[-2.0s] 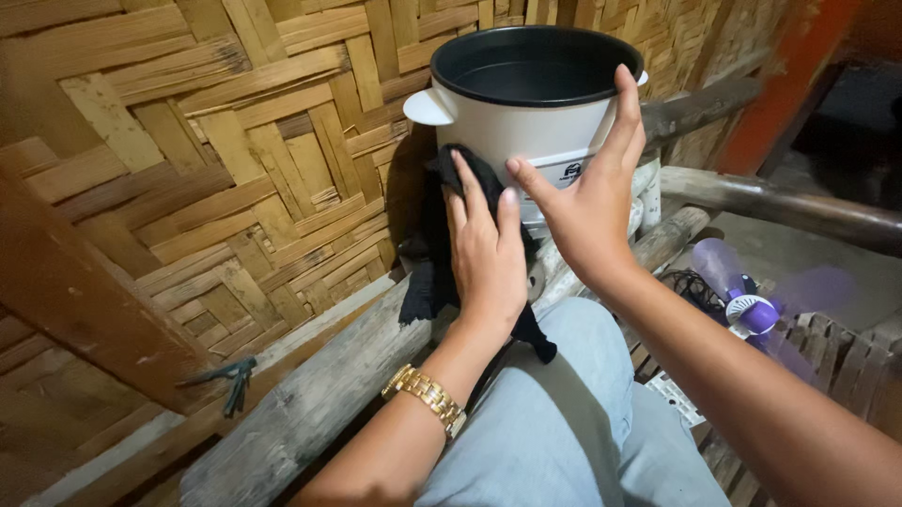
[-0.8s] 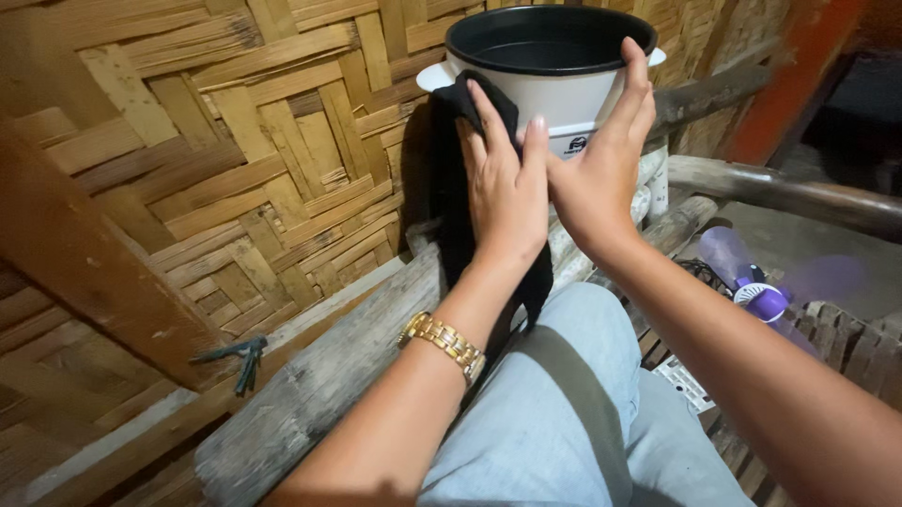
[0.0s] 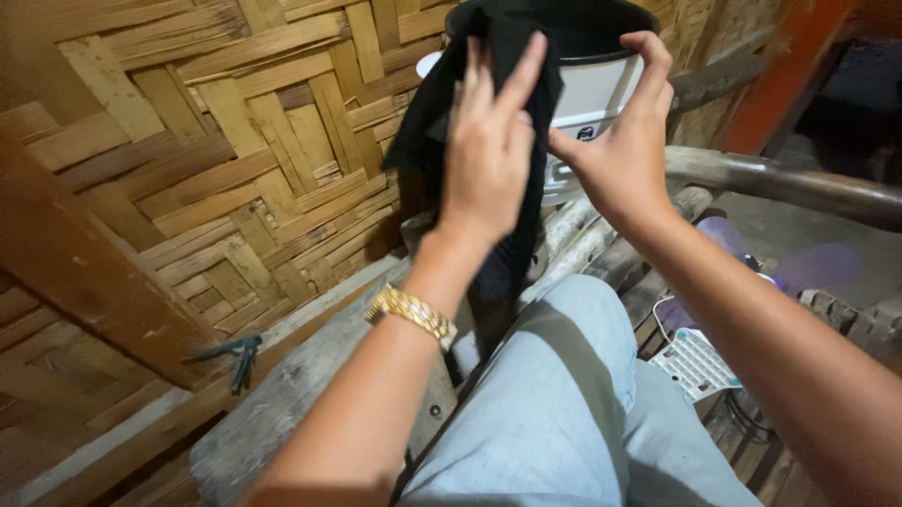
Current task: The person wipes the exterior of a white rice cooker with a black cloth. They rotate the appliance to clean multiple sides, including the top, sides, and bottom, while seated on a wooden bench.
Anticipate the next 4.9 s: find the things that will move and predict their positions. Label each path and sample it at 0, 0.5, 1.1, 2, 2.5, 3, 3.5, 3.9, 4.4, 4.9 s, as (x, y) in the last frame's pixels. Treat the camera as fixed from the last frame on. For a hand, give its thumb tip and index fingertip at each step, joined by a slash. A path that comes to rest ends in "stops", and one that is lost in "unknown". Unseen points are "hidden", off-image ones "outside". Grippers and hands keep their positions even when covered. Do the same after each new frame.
white rice cooker: (567, 87) (564, 84) (553, 98) (557, 63) (542, 85) (521, 61) (545, 56) (553, 91) (556, 83) (544, 77)
black cloth: (486, 155) (492, 169) (484, 197) (544, 202) (557, 176) (542, 134) (544, 122) (596, 139) (596, 119) (622, 120)
left hand: (517, 109)/(532, 41) (465, 84)/(472, 5) (449, 83)/(455, 41) (559, 111)/(555, 89) (557, 118)/(533, 54) (490, 81)/(509, 44) (527, 95)/(523, 48) (561, 100)/(549, 48) (550, 106)/(544, 46) (504, 122)/(543, 37)
right hand: (550, 135)/(636, 44) (541, 131)/(640, 49) (541, 136)/(640, 49) (600, 106)/(659, 21) (616, 133)/(618, 92) (523, 102)/(527, 27) (531, 110)/(612, 66) (656, 41)/(655, 58) (589, 94)/(647, 64) (562, 116)/(593, 38)

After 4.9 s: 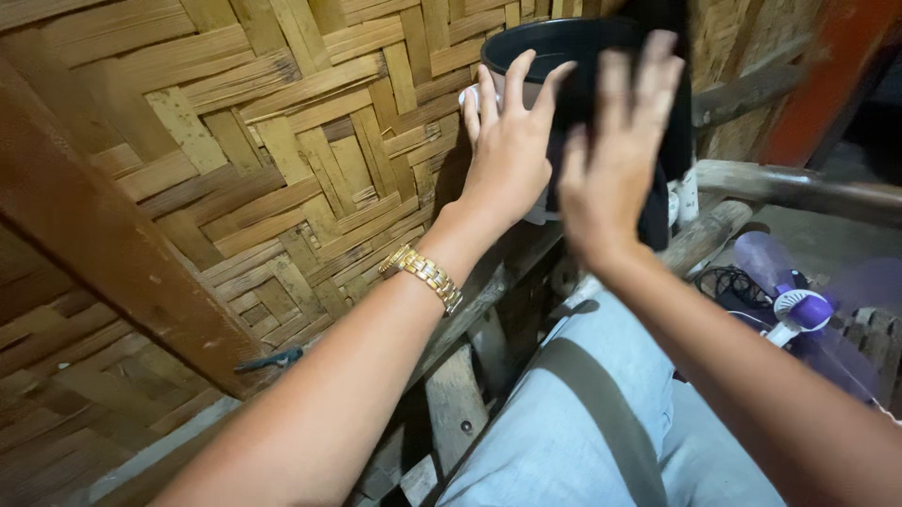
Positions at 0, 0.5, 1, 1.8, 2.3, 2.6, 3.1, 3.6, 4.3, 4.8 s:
white rice cooker: (569, 96) (553, 81) (561, 96) (567, 113) (570, 102) (560, 75) (569, 72) (563, 75) (588, 43) (582, 93)
black cloth: (648, 134) (635, 109) (630, 132) (616, 127) (625, 114) (632, 99) (613, 95) (612, 108) (605, 101) (640, 124)
left hand: (531, 140)/(567, 59) (532, 140)/(566, 54) (525, 147)/(553, 73) (548, 153)/(564, 77) (538, 156)/(563, 71) (540, 131)/(561, 60) (564, 164)/(576, 77) (523, 156)/(567, 71) (521, 143)/(558, 52) (571, 163)/(561, 60)
right hand: (588, 132)/(616, 58) (573, 157)/(616, 89) (564, 168)/(573, 100) (656, 74)/(661, 37) (612, 115)/(683, 57) (583, 114)/(633, 45) (646, 70)/(676, 39) (624, 91)/(623, 61) (584, 108)/(586, 78) (605, 135)/(668, 92)

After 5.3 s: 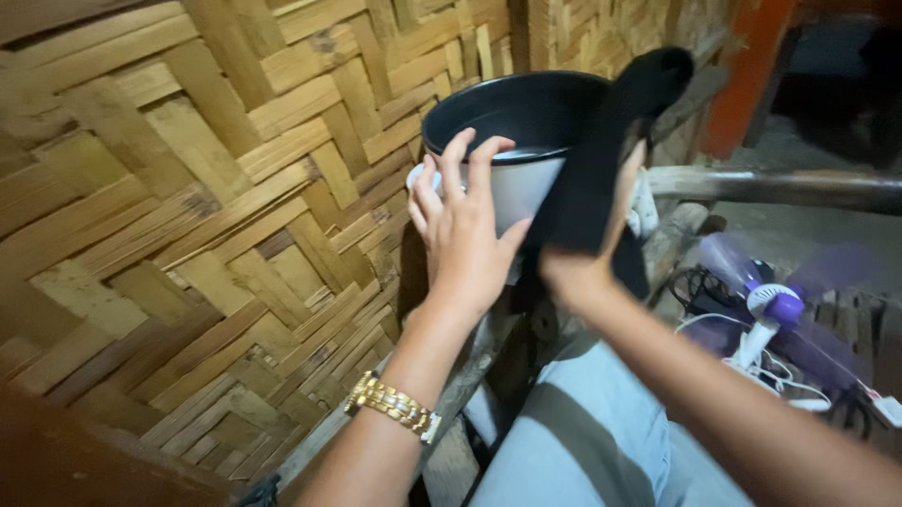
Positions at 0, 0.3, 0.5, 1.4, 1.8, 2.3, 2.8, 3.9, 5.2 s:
white rice cooker: (521, 169) (530, 164) (524, 161) (524, 163) (527, 165) (540, 168) (535, 171) (531, 170) (540, 101)
black cloth: (592, 176) (593, 214) (566, 207) (585, 180) (596, 179) (618, 182) (650, 225) (584, 193) (509, 244)
left hand: (525, 228)/(503, 145) (524, 226)/(509, 151) (500, 229)/(508, 144) (479, 237)/(515, 144) (477, 237)/(518, 143) (483, 242)/(526, 142) (484, 240)/(525, 141) (499, 234)/(528, 144) (440, 172)/(456, 125)
right hand: (567, 178)/(630, 131) (569, 237)/(603, 180) (545, 257)/(561, 199) (565, 209)/(601, 132) (557, 197)/(593, 144) (640, 142)/(647, 119) (641, 137)/(671, 132) (578, 194)/(583, 143) (506, 165)/(505, 143)

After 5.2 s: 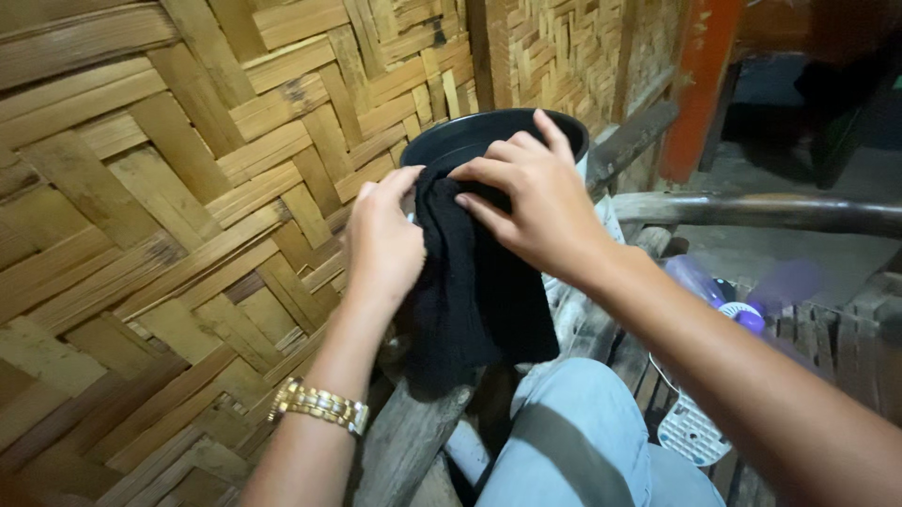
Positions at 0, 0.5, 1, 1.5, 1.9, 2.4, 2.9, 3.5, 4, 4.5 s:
white rice cooker: (493, 141) (483, 145) (465, 201) (464, 163) (511, 192) (463, 142) (475, 204) (497, 203) (501, 196) (506, 193)
black cloth: (472, 275) (516, 254) (536, 254) (495, 278) (440, 267) (481, 259) (521, 260) (570, 238) (525, 297) (526, 288)
left hand: (404, 210)/(417, 165) (440, 219)/(437, 180) (442, 223)/(415, 188) (426, 222)/(406, 161) (408, 204)/(380, 170) (407, 216)/(398, 176) (456, 211)/(419, 173) (469, 199)/(435, 184) (469, 207)/(436, 190) (465, 197)/(433, 189)
right hand: (464, 202)/(462, 181) (507, 195)/(510, 171) (530, 186)/(517, 158) (482, 202)/(486, 176) (402, 188)/(430, 181) (469, 195)/(465, 167) (520, 182)/(505, 162) (548, 123)/(558, 148) (591, 196)/(602, 185) (581, 209)/(598, 190)

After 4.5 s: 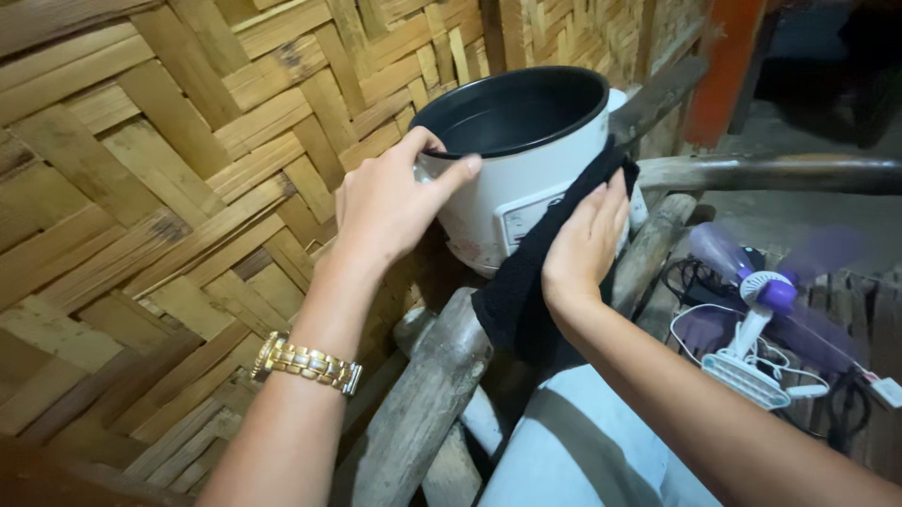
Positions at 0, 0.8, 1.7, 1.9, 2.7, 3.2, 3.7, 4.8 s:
white rice cooker: (519, 166) (512, 155) (508, 158) (517, 162) (508, 165) (511, 167) (514, 168) (508, 147)
black cloth: (538, 268) (548, 249) (547, 246) (562, 253) (544, 258) (549, 262) (569, 260) (523, 235)
left hand: (474, 171)/(439, 163) (544, 149)/(531, 156) (575, 138)/(555, 151) (561, 137)/(554, 124) (554, 153)/(518, 154) (551, 155)/(517, 161) (550, 156)/(518, 164) (526, 143)/(511, 174)
right hand: (600, 182)/(618, 161) (590, 156)/(607, 135) (572, 200)/(596, 178) (594, 182)/(612, 167) (566, 199)/(606, 176) (586, 166)/(602, 165) (602, 149)/(600, 146) (513, 238)/(534, 183)

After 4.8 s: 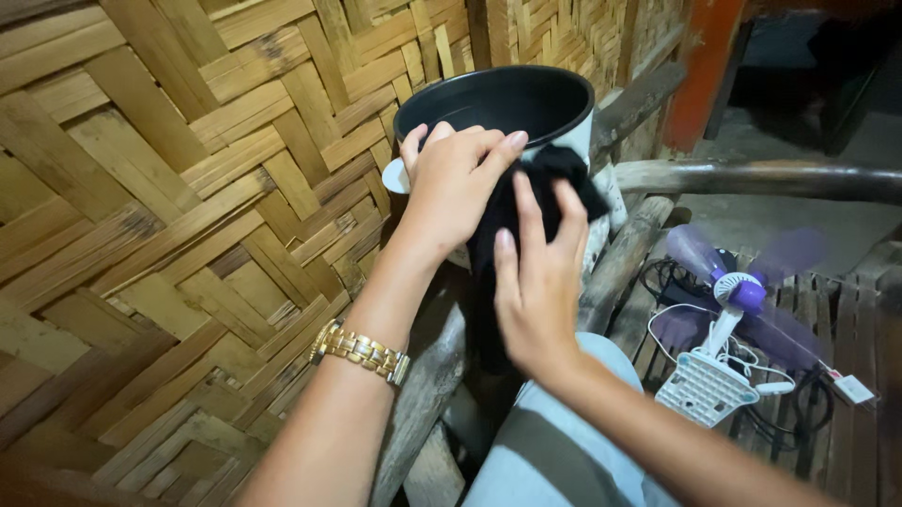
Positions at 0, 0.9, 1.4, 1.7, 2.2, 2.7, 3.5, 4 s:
white rice cooker: (500, 144) (510, 158) (503, 143) (502, 143) (515, 165) (487, 132) (500, 141) (512, 160)
black cloth: (514, 232) (545, 247) (532, 199) (541, 192) (558, 208) (535, 174) (564, 182) (561, 203)
left hand: (519, 140)/(503, 171) (523, 139)/(515, 160) (515, 140)/(509, 159) (520, 141)/(514, 157) (527, 141)/(515, 162) (497, 147)/(490, 163) (525, 139)/(515, 155) (531, 134)/(517, 152)
right hand: (505, 235)/(526, 180) (595, 136)/(597, 116) (558, 132)/(579, 81) (546, 142)/(591, 108) (591, 139)/(611, 93) (533, 150)/(555, 80) (533, 152)/(551, 84) (568, 191)/(589, 144)

